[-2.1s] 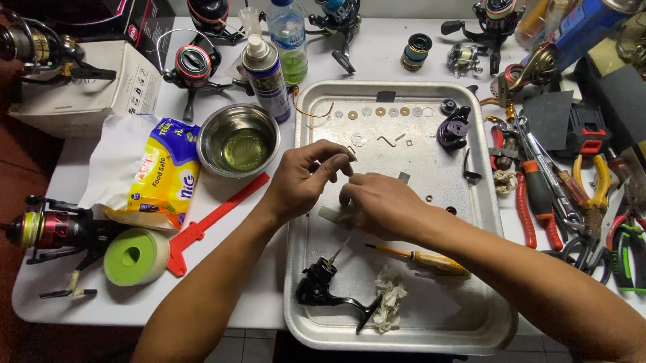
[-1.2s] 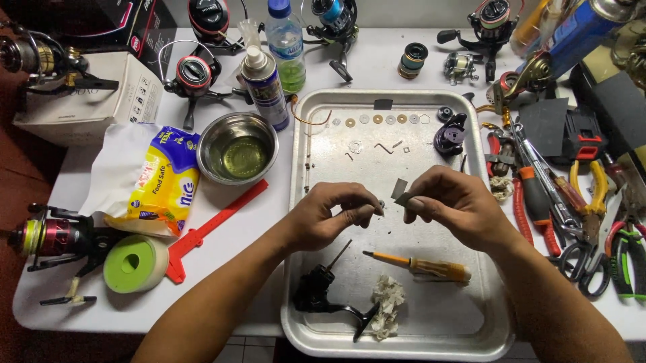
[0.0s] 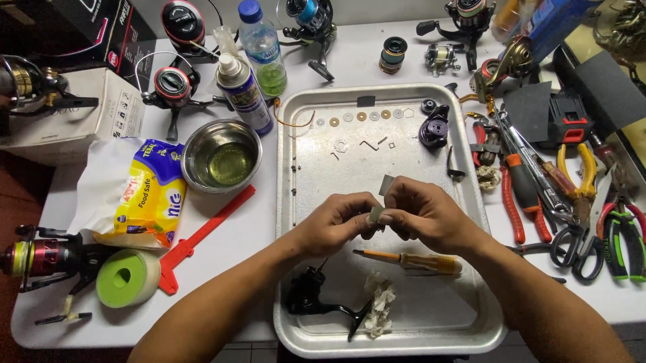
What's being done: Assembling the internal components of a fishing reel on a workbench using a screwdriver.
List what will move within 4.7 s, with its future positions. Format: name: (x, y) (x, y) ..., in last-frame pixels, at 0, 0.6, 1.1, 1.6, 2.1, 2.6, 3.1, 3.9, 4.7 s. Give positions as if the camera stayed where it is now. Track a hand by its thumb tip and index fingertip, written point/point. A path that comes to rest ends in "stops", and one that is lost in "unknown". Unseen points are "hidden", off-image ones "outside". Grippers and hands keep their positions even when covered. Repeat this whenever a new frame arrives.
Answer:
green-backed sandpaper strip: (376, 215) (371, 228) (368, 232) (363, 229) (395, 219) (408, 236) stops
tiny metal reel part: hidden hidden (369, 211) (358, 214) (359, 202) (370, 211) (373, 220) stops
left hand: (379, 213)/(385, 224) (378, 220)/(385, 227) (364, 208)/(372, 213) (351, 205)/(360, 213) (353, 196)/(356, 204) (360, 200)/(369, 205) (362, 209)/(370, 213) stops
right hand: (380, 216)/(387, 217) (380, 225)/(387, 222) (398, 214)/(390, 222) (392, 212)/(386, 221) (409, 210)/(416, 214) (392, 194)/(390, 170) (389, 195)/(389, 181) (398, 189)/(398, 177) (397, 185)/(397, 176)

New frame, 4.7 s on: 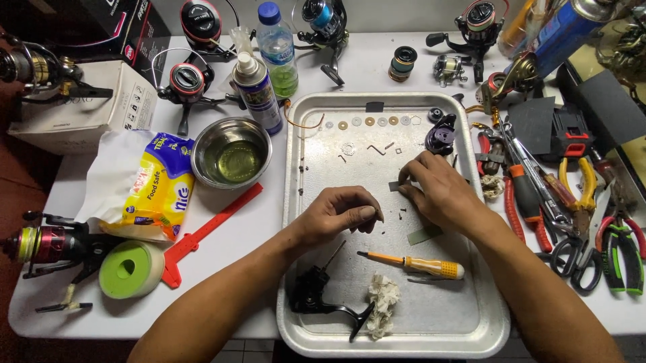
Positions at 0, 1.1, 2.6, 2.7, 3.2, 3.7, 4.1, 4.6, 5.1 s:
small dark gray sandpaper piece: (397, 186) (385, 197) (389, 187) (392, 183) (383, 191) (380, 189) (380, 188) (381, 189) (386, 184)
tiny metal reel part: (383, 221) (376, 198) (376, 194) (380, 199) hidden hidden hidden hidden (383, 194)
left hand: (372, 209)/(381, 214) (374, 199)/(380, 203) (373, 193)/(380, 197) (374, 195)/(381, 199) (377, 201)/(383, 201) (376, 193)/(382, 196) (377, 195)/(381, 198) (378, 195)/(382, 196) (381, 195)/(386, 195)
right hand: (404, 190)/(404, 181) (391, 200)/(380, 198) (400, 196)/(384, 187) (403, 194)/(387, 181) (394, 200)/(375, 189) (394, 203)/(377, 187) (393, 203)/(378, 188) (393, 202)/(377, 188) (397, 196)/(381, 182)

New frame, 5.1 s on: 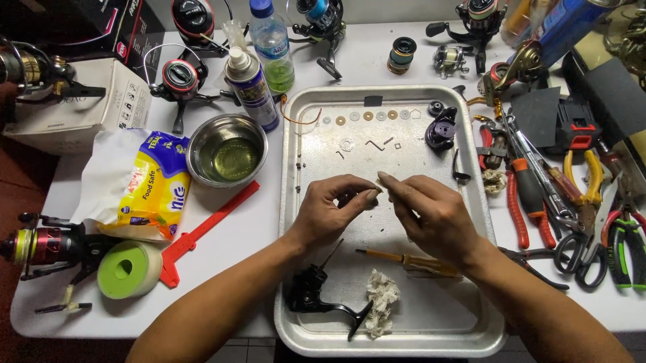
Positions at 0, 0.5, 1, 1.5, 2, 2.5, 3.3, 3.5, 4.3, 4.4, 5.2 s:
small dark gray sandpaper piece: (381, 182) (376, 187) (375, 187) (401, 184) (388, 214) (385, 213) (382, 217) (385, 216) (384, 217) (395, 205) (383, 223)
tiny metal reel part: (381, 191) (382, 196) (384, 202) (386, 207) hidden hidden hidden hidden hidden (388, 215) hidden
left hand: (378, 192)/(383, 191) (376, 192)/(381, 194) (375, 191)/(380, 192) (381, 204)/(388, 203) (383, 217)/(391, 214) (383, 219)/(390, 215) (385, 218)/(392, 218) (383, 216)/(390, 216) (383, 215)/(392, 214) (380, 212)/(389, 214) (386, 223)/(392, 224)
right hand: (395, 193)/(379, 178) (391, 198)/(375, 183) (393, 197)/(373, 183) (408, 193)/(394, 170) (392, 216)/(389, 206) (389, 213)/(391, 211) (384, 215)/(397, 222) (385, 216)/(398, 221) (387, 218)/(399, 223) (396, 209)/(406, 216) (386, 226)/(399, 227)

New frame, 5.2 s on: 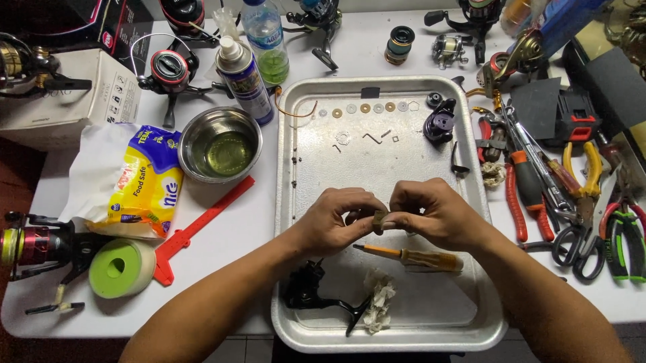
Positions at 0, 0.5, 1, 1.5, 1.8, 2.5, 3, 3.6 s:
small dark gray sandpaper piece: (381, 219) (381, 220) (382, 220) (400, 202) (401, 205) (381, 215) (384, 202) (386, 208)
right hand: (383, 222)/(397, 222) (384, 223)/(397, 226) (385, 224)/(401, 229) (405, 206)/(415, 215) (406, 206)/(405, 213) (386, 217)/(396, 224) (386, 206)/(392, 218) (386, 216)/(392, 224)

